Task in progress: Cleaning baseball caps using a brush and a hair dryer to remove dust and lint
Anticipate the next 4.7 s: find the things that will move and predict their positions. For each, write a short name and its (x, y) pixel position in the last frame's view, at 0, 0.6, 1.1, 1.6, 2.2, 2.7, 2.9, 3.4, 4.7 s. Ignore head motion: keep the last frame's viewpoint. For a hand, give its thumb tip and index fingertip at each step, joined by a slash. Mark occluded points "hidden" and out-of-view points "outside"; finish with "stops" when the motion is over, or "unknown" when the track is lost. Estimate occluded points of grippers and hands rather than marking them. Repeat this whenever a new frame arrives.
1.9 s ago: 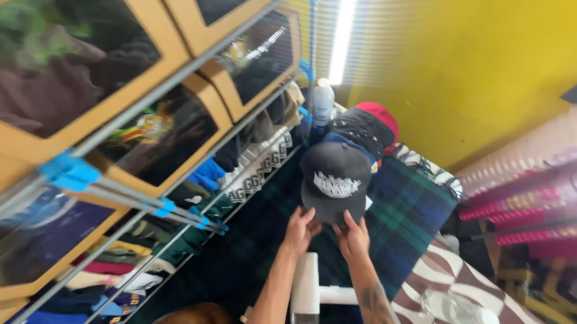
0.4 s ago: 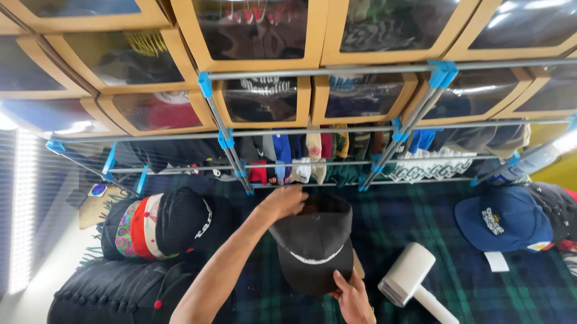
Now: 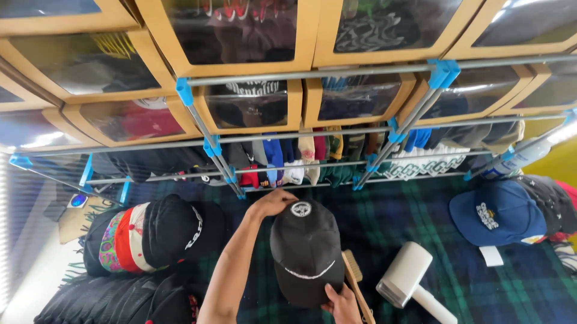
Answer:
white hair dryer: (407, 275) (407, 275) (409, 274) (395, 301) (331, 320) (349, 322) (389, 269) (346, 173) (364, 293)
left hand: (293, 202)/(300, 204) (274, 219)/(284, 206) (290, 278)/(288, 272) (279, 275)/(286, 273) (259, 280)/(284, 273) (260, 279)/(282, 273) (265, 278)/(282, 274) (268, 275)/(288, 272) (264, 266)/(281, 263)
right hand: (327, 279)/(329, 278) (339, 233)/(339, 217) (412, 307)/(428, 284) outside outside outside (378, 291)/(395, 262) (355, 199)/(353, 195) (362, 317)/(364, 295)

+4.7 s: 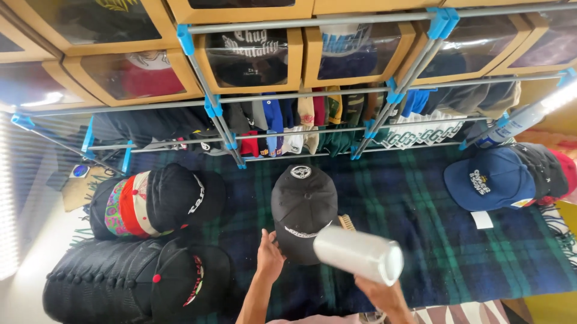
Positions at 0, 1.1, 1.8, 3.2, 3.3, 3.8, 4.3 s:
white hair dryer: (359, 255) (401, 226) (398, 231) stops
wooden brush: (346, 223) (346, 223) (347, 210) (264, 192) (252, 239) (241, 259) hidden
left hand: (263, 231)/(279, 229) (277, 231)/(289, 231) (290, 237)/(291, 232) (291, 238)/(294, 235) (288, 236)/(284, 233) (292, 244)/(293, 244) (291, 245)/(292, 242)
right hand: (356, 276)/(358, 256) (405, 245)/(418, 240) (346, 237)/(353, 220) (313, 191)/(311, 169) (317, 238)/(309, 218) (301, 248)/(293, 228) (257, 185)/(259, 190)

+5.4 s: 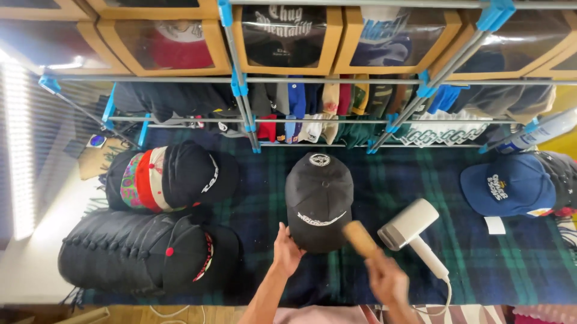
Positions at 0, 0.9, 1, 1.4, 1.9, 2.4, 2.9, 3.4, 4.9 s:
black cap with white lettering and round emblem: (318, 202) (309, 201) (309, 200) (308, 200) (302, 192) stops
white hair dryer: (409, 226) (409, 226) (409, 226) (409, 226) (409, 226) (409, 226) (409, 226) (409, 226) (374, 238)
wooden brush: (362, 241) (353, 205) (359, 205) (350, 209) (361, 197) (354, 167) (352, 214) (347, 205) hidden
left hand: (281, 223)/(301, 220) (287, 227)/(285, 218) (287, 226)/(285, 218) (292, 230)/(288, 223) (269, 191)/(265, 179) (275, 198)/(255, 197) (276, 198)/(270, 194) (275, 198)/(268, 195) (271, 191)/(266, 188)
right hand: (368, 262)/(375, 247) (356, 220)/(356, 215) (359, 220)/(350, 229) (353, 224)/(347, 233) (366, 215)/(359, 210) (367, 183)/(367, 177) (356, 232)/(361, 226) (354, 225)/(362, 211) (349, 292)/(350, 291)

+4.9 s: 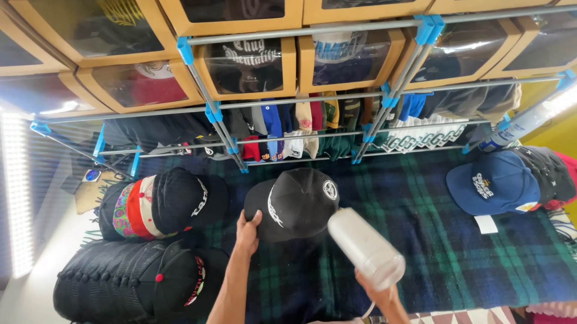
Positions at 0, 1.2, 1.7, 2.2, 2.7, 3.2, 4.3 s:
black cap with white lettering and round emblem: (293, 204) (294, 201) (292, 211) (296, 215) (299, 218) (297, 212) (306, 225)
white hair dryer: (365, 248) (378, 188) (402, 228) (416, 231) stops
wooden brush: hidden (348, 232) (348, 232) (348, 232) (329, 189) (326, 182) (274, 187)
left hand: (261, 208)/(256, 205) (272, 179)/(266, 163) (265, 230)/(256, 225) (272, 234)/(269, 231) (284, 245)/(282, 242) (285, 243)/(282, 239) (289, 246)/(287, 244)
right hand: (346, 306)/(347, 304) (374, 219)/(380, 228) (406, 253)/(413, 253) (357, 258)/(366, 242) (341, 204)/(341, 194) (344, 198)/(342, 189) (287, 180)/(295, 185)

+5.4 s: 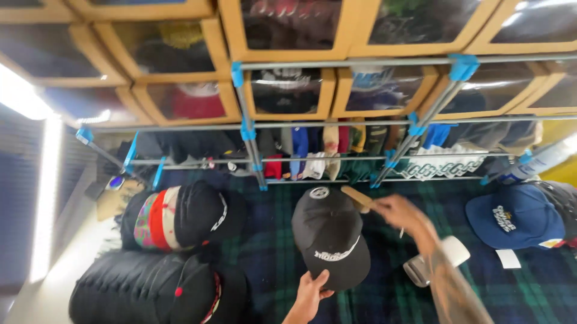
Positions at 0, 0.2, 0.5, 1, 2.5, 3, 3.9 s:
black cap with white lettering and round emblem: (330, 237) (328, 233) (327, 238) (327, 237) (317, 267) (316, 271) (229, 208)
wooden brush: (362, 199) (372, 247) (380, 238) (361, 214) hidden (363, 257) (363, 257)
left hand: (327, 265)/(327, 265) (318, 255)/(320, 251) (316, 256)/(317, 252) (316, 257)/(316, 254) (281, 249)/(272, 236) (311, 261)/(302, 264) (222, 203)/(199, 183)
right hand: (378, 209)/(375, 211) (381, 256)/(374, 266) (381, 254)/(375, 260) (370, 233)/(362, 233) (358, 261)/(355, 254) (339, 254)/(331, 242) (249, 218)/(261, 203)

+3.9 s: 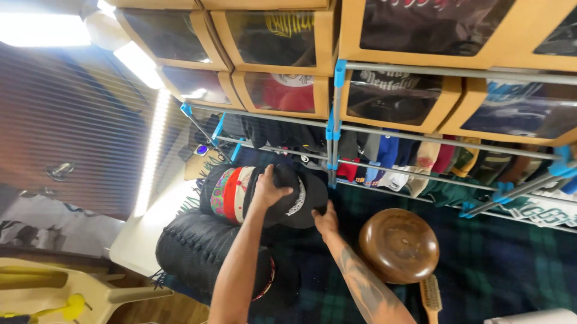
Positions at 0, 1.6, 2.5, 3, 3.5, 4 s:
black cap with white lettering and round emblem: (296, 196) hidden (278, 201) stops
blue baseball cap: hidden outside outside (398, 267) (386, 257) (389, 256)
left hand: (291, 191)/(274, 166) outside/(560, 263) outside (399, 211)/(400, 209) (392, 201)/(397, 203) (387, 185)/(395, 199)
right hand: (313, 210)/(327, 197) outside outside (427, 297)/(422, 284) (405, 290)/(408, 288) (414, 281)/(427, 280)

